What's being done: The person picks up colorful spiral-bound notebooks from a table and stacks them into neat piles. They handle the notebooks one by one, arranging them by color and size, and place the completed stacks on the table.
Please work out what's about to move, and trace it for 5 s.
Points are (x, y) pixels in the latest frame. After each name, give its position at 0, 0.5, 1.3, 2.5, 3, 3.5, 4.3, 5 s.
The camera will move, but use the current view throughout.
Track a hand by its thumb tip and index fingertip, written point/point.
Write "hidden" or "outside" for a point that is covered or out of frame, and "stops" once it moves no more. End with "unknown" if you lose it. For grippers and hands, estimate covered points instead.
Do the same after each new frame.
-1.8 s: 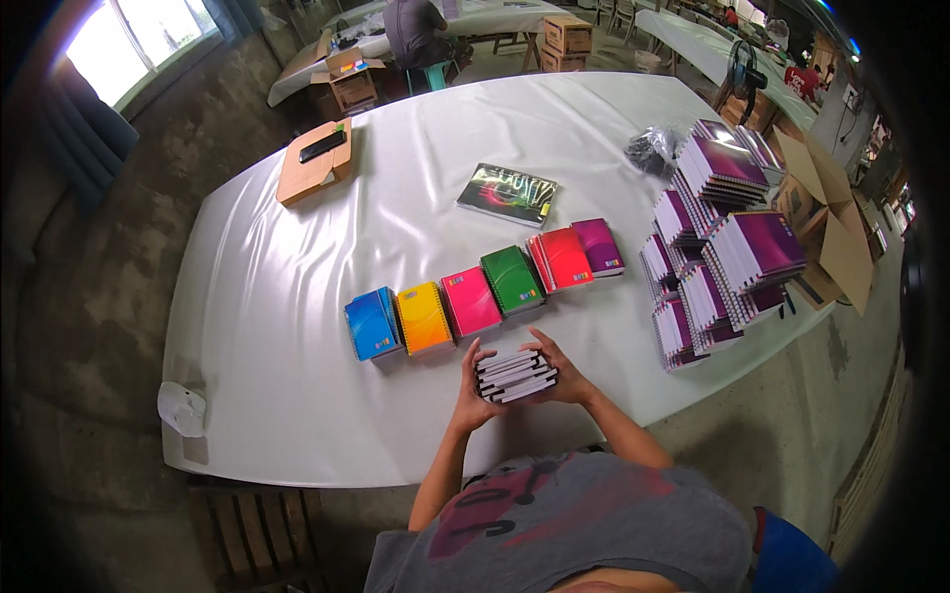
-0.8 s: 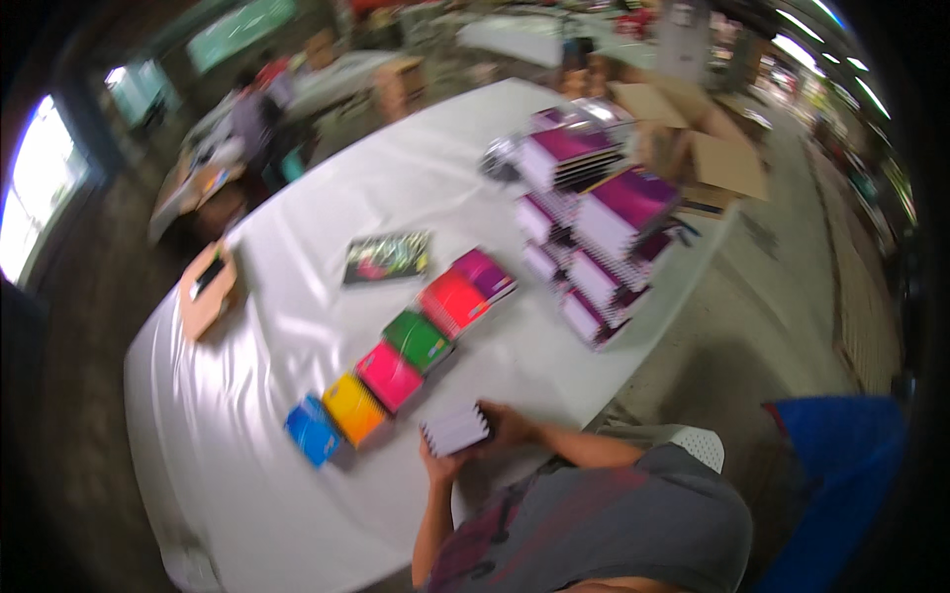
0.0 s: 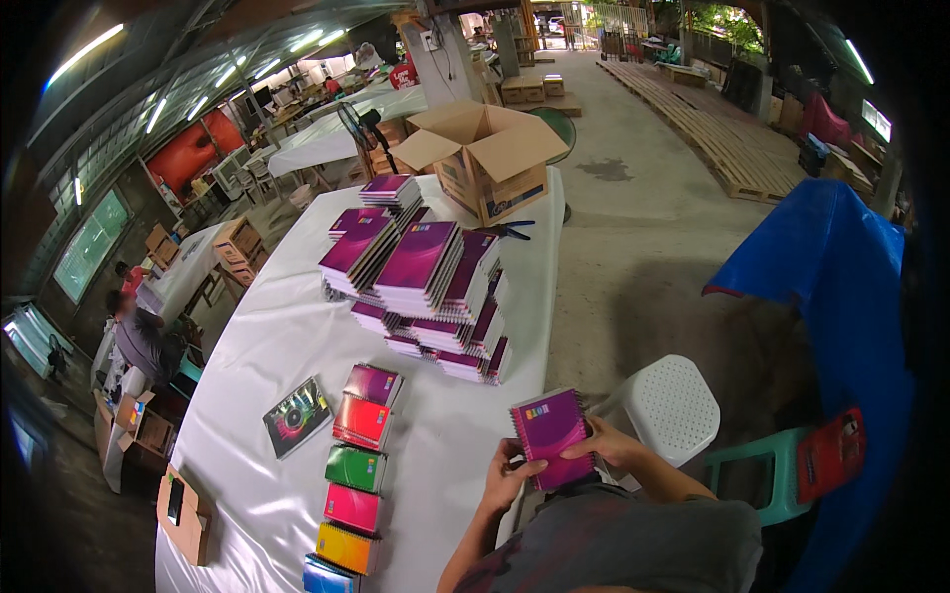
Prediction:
stack of spiral notebooks with purple cover: (554, 439) (565, 309) (460, 219) (459, 233) (456, 230) hidden hidden hidden
blue spiral notebook: (330, 577) (330, 577) (330, 577) (330, 577) (330, 577) (330, 577) (318, 580) outside
left hand: (543, 460)/(530, 444) (554, 349)/(543, 344) (510, 473)/(499, 470) (500, 481)/(497, 473) (483, 483)/(485, 463) outside/(409, 572) outside outside
right hand: (564, 453)/(553, 423) (581, 323)/(564, 308) (469, 210)/(454, 231) (460, 229)/(444, 244) (474, 173)/(447, 165) (478, 465)/(454, 491) (350, 590)/(331, 589) outside

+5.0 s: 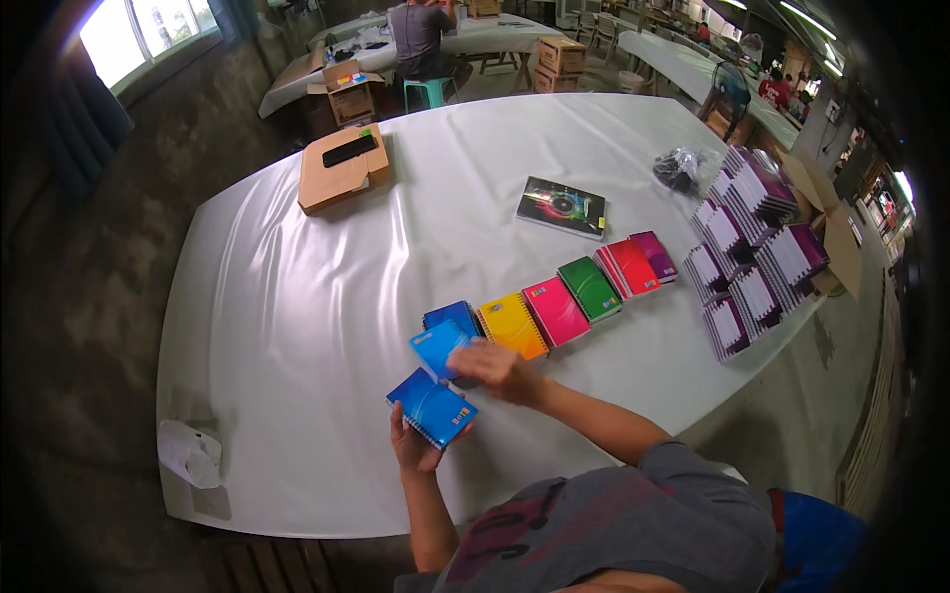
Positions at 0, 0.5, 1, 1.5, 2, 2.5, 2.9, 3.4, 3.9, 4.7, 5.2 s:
blue spiral notebook: (432, 408) (426, 392) (421, 376) (410, 397) (463, 393) (518, 386) (529, 389) (504, 345) (501, 357) (546, 365) (528, 394)
blue spiral notebook: (442, 348) (438, 394) (457, 347) (460, 330) stops
yellow spiral notebook: (512, 326) (510, 325) (512, 318) (510, 322) (487, 410) (537, 433) (550, 435) (535, 392) (534, 416) (581, 429) (559, 395)
pink spiral notebook: (557, 311) (557, 311) (557, 311) (557, 311) (557, 311) (546, 305) (589, 273) (574, 352) (530, 379) (543, 424) (547, 438)
left hand: (398, 406)/(432, 386) (446, 413)/(439, 386) (447, 388)/(436, 366) (415, 404)/(414, 387) (410, 391)/(473, 374) (500, 437)/(527, 419) (536, 451)/(555, 417) (520, 386)/(535, 371) (477, 370)/(519, 353) (523, 437)/(573, 386) (540, 430)/(533, 421)
right hand: (469, 375)/(455, 363) (524, 358)/(507, 334) (461, 333)/(468, 315) (498, 358)/(496, 323) (525, 376)/(516, 378) (566, 336)/(555, 320) (609, 297)/(608, 283) (605, 385)/(597, 379) (559, 415)/(550, 406) (572, 368)/(548, 336) (575, 412)/(575, 395)

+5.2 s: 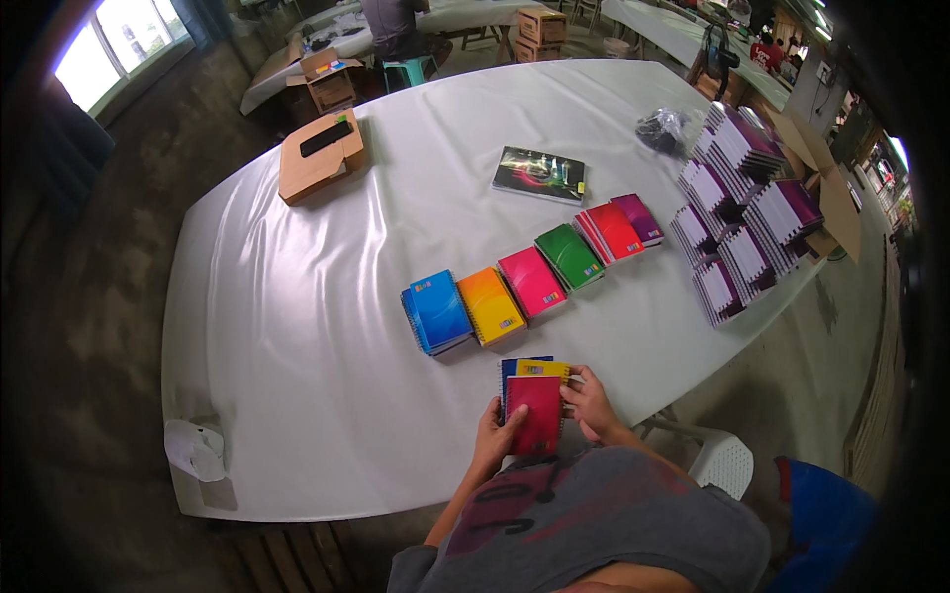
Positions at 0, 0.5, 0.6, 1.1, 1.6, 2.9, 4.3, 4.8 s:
yellow spiral notebook: (543, 369) (521, 383) (521, 386) (535, 356) (531, 343) (544, 340) (520, 360) hidden
pink spiral notebook: (533, 414) (531, 425) (535, 425) (518, 388) (504, 361) hidden (479, 360) hidden
red spiral notebook: (615, 230) (615, 230) (615, 230) (615, 230) (610, 229) (533, 379) (496, 408) (460, 388)
green spiral notebook: (570, 255) (570, 255) (570, 255) (570, 255) (570, 255) (570, 255) (573, 252) (497, 414)
left hand: (525, 406)/(519, 396) (532, 418)/(525, 407) (536, 428)/(530, 416) (509, 382)/(513, 372) (490, 353)/(499, 345) (518, 372)/(525, 363) (477, 404)/(495, 392) (475, 406)/(500, 393)
right hand: (562, 387)/(562, 369) (538, 398)/(537, 366) (538, 400)/(530, 373) (600, 283)/(581, 243) (607, 274)/(595, 237) (632, 264)/(616, 232) (598, 284)/(582, 262) (514, 354)/(483, 358)

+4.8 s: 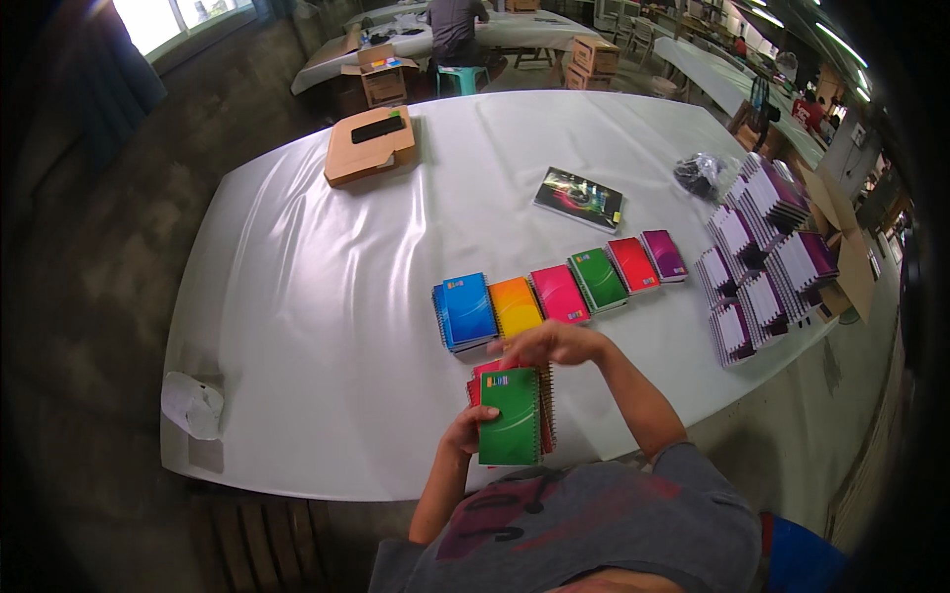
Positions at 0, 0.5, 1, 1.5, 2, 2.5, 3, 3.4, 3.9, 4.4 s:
blue spiral notebook: (468, 308) (468, 308) (468, 308) (451, 376) (490, 413) (515, 401) (551, 411) (561, 416) (569, 435) hidden
red spiral notebook: (479, 385) (451, 385) hidden hidden hidden hidden hidden hidden hidden hidden
green spiral notebook: (509, 417) (492, 410) (491, 436) (486, 442) (514, 388) hidden hidden hidden hidden hidden
yellow spiral notebook: (517, 305) (525, 301) (453, 415) (450, 423) (458, 380) (481, 366) hidden hidden hidden hidden
red spiral notebook: (634, 264) (634, 264) (634, 264) (634, 264) (634, 264) (636, 265) (511, 390) (524, 390) (545, 396) (538, 391)
purple spiral notebook: (665, 254) (665, 254) (665, 254) (665, 254) (665, 254) (665, 254) (665, 254) (659, 259) (615, 336) (574, 396)
left hand: (488, 407)/(513, 399) (475, 404)/(480, 388) (443, 419)/(460, 406) (433, 408)/(454, 398) (470, 406)/(480, 393) (495, 390)/(501, 381) (498, 399)/(512, 380) (509, 399)/(521, 377) (511, 380)/(538, 372) (544, 416)/(534, 369)
right hand: (535, 361)/(506, 360) (550, 324)/(541, 307) (470, 392)/(457, 376) (478, 415)/(456, 408) (604, 323)/(601, 277) (641, 295)/(638, 281) (571, 379)/(550, 372) (664, 291)/(662, 269) (625, 324)/(631, 310) (563, 419)/(572, 350)

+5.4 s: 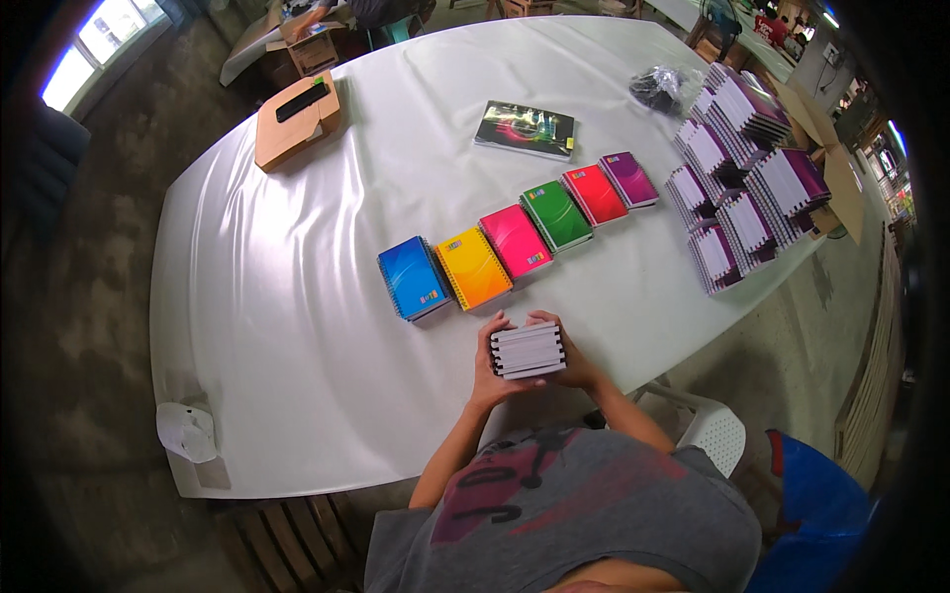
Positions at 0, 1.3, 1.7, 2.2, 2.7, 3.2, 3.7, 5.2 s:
purple spiral notebook: (528, 362) (688, 384) (787, 342) (824, 169) (797, 172) (796, 172) (796, 170) hidden
left hand: (546, 381)/(506, 320) (675, 392)/(668, 356) (758, 363)/(754, 327) (697, 335)/(686, 322) (673, 329)/(662, 321) (667, 342)/(655, 331) (654, 347)/(644, 337) (408, 292)/(383, 283)
right hand: (528, 376)/(538, 320) (688, 405)/(688, 378) (788, 362)/(782, 337) (834, 178)/(816, 173) (804, 175)/(788, 179) (803, 177)/(792, 182) (829, 179)/(827, 166) (495, 307)/(478, 285)

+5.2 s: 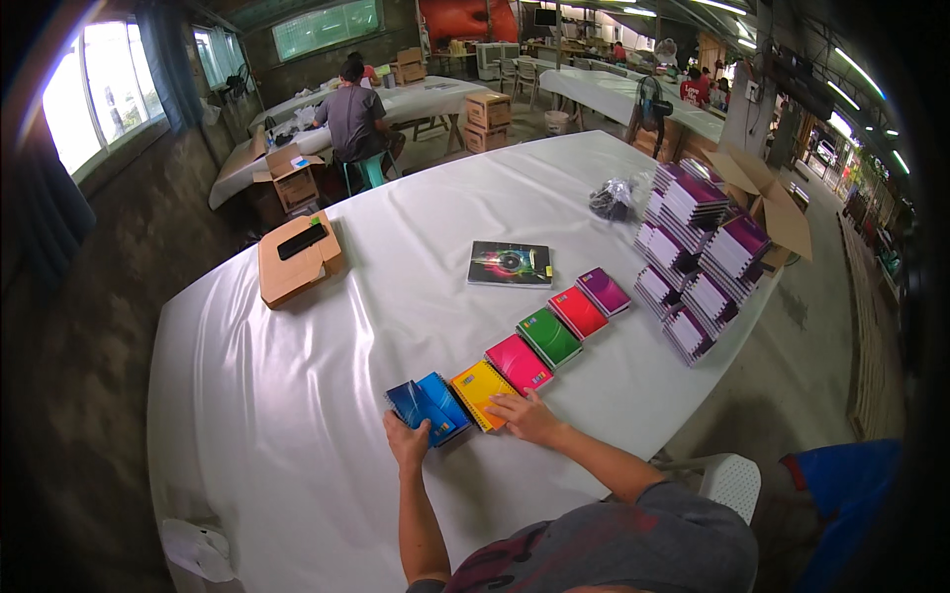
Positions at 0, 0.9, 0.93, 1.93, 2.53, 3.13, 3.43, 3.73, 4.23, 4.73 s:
blue spiral notebook: (411, 408) (382, 450) (386, 447) (435, 478) hidden hidden hidden hidden hidden hidden
blue spiral notebook: (442, 405) (435, 410) (437, 411) (434, 445) (523, 481) (500, 482) (479, 457) (479, 454) (442, 430) (480, 440)
yellow spiral notebook: (484, 391) (484, 391) (484, 391) (487, 393) (498, 505) (487, 512) (465, 487) (469, 483) (455, 458) (470, 470)
left hand: (425, 421)/(401, 415) (383, 461)/(377, 445) (384, 459)/(379, 444) (422, 461)/(422, 445) (486, 495)/(494, 475) (486, 518)/(483, 498) (460, 486)/(458, 472) (465, 487)/(459, 469) (461, 467)/(441, 453) (466, 489)/(461, 456)
right hand: (507, 425)/(489, 408) (450, 436)/(437, 423) (449, 434)/(437, 422) (501, 413)/(491, 401) (494, 464)/(481, 466) (499, 425)/(485, 412) (503, 421)/(493, 413) (502, 422)/(489, 412) (478, 463)/(471, 427) (524, 404)/(516, 375)

